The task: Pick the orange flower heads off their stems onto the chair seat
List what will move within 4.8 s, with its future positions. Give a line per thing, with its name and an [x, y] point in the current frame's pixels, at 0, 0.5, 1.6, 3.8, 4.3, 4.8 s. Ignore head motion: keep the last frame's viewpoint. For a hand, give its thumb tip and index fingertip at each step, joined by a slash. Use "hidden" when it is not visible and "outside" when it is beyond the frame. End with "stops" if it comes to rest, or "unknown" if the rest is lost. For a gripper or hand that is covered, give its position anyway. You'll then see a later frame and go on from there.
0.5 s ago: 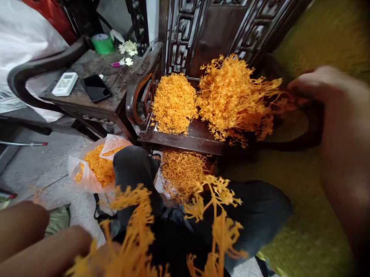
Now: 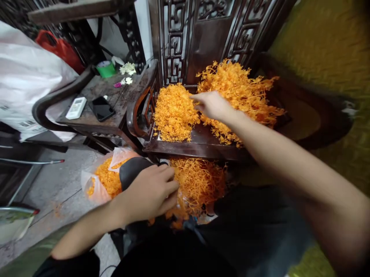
orange flower sprig: [175, 211] [194, 169] [221, 137] [207, 169] [194, 157] [202, 149]
left hand: [178, 192]/[172, 195] [194, 145]/[197, 150] [223, 139]/[207, 147] [218, 173]/[200, 179] [205, 134]/[199, 142] [211, 125]/[201, 131]

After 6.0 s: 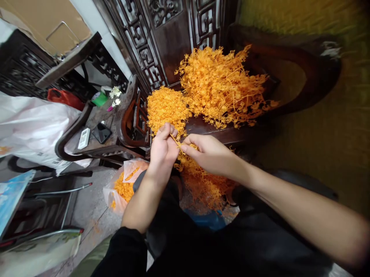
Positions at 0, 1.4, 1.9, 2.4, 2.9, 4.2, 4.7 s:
orange flower sprig: [182, 148] [195, 136] [185, 139] [189, 135] [195, 132] [201, 149] [193, 147]
left hand: [166, 119]/[164, 128] [187, 135]/[189, 141] [182, 134]/[173, 130] [189, 141]/[175, 134] [187, 133]/[177, 133] [208, 159]/[194, 156] [198, 161]/[184, 158]
right hand: [180, 150]/[183, 157] [193, 134]/[191, 143] [193, 137]/[189, 136] [193, 146]/[192, 147] [199, 130]/[197, 137] [219, 105]/[227, 120] [224, 102]/[231, 117]

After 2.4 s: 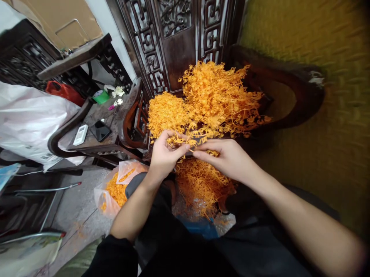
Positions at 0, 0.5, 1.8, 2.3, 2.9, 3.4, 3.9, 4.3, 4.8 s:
orange flower sprig: [192, 140] [198, 138] [203, 154] [197, 152] [189, 153] [203, 161] [198, 164] [186, 146] [179, 147]
left hand: [193, 146]/[179, 138] [191, 138]/[180, 138] [209, 164]/[196, 161] [201, 166]/[187, 162] [190, 166]/[180, 163] [193, 169]/[191, 170] [190, 171]/[190, 175] [185, 154]/[183, 156] [182, 151]/[173, 133]
right hand: [196, 152]/[194, 152] [204, 137]/[200, 143] [225, 115]/[229, 129] [228, 112]/[233, 128] [226, 119]/[229, 125] [220, 118]/[227, 128] [199, 145]/[206, 152] [214, 126]/[213, 126] unknown

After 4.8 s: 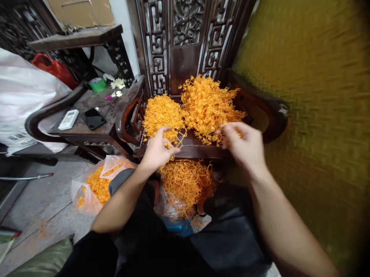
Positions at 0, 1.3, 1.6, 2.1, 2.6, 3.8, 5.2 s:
orange flower sprig: [175, 144] [181, 152] [183, 176] [180, 187] hidden hidden hidden
left hand: [177, 147]/[171, 130] [178, 155]/[175, 124] [173, 169]/[184, 145] [171, 193]/[175, 197] [170, 152]/[176, 141] [191, 154]/[195, 154] unknown

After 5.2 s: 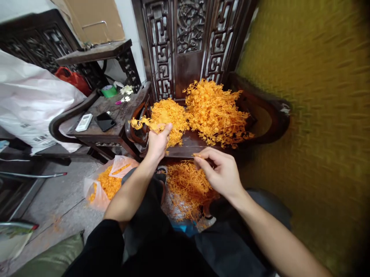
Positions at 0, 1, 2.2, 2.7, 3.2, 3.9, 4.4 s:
orange flower sprig: hidden [189, 149] [185, 156] [186, 159] [186, 158] [187, 157] [186, 153]
handful of orange flower heads: hidden hidden hidden hidden [227, 136] [252, 126] [215, 156]
right hand: [197, 154]/[195, 158] [235, 107]/[236, 118] [202, 134]/[205, 141] unknown

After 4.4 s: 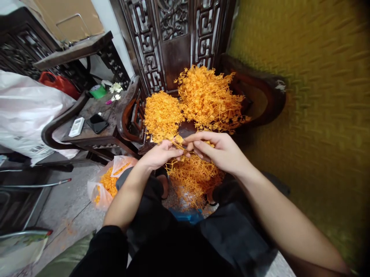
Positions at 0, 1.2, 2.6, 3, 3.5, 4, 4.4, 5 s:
orange flower sprig: [179, 145] [156, 141] [182, 141] [179, 142] [163, 141] [179, 145] [146, 156] [171, 147]
handful of orange flower heads: [208, 145] hidden [197, 142] [197, 143] [199, 151] [195, 145] [222, 134] [191, 149]
left hand: [187, 153]/[190, 148] [164, 121]/[169, 125] [186, 148]/[179, 162] [183, 140]/[184, 139] [158, 123]/[160, 128] [183, 137]/[180, 146] [150, 127]/[150, 135] [175, 140]/[175, 143]
right hand: [193, 142]/[186, 143] [178, 154]/[179, 156] [183, 144]/[185, 141] [182, 145]/[188, 148] [185, 150]/[183, 153] [184, 145]/[182, 142] [205, 133]/[204, 137] [175, 148]/[184, 155]

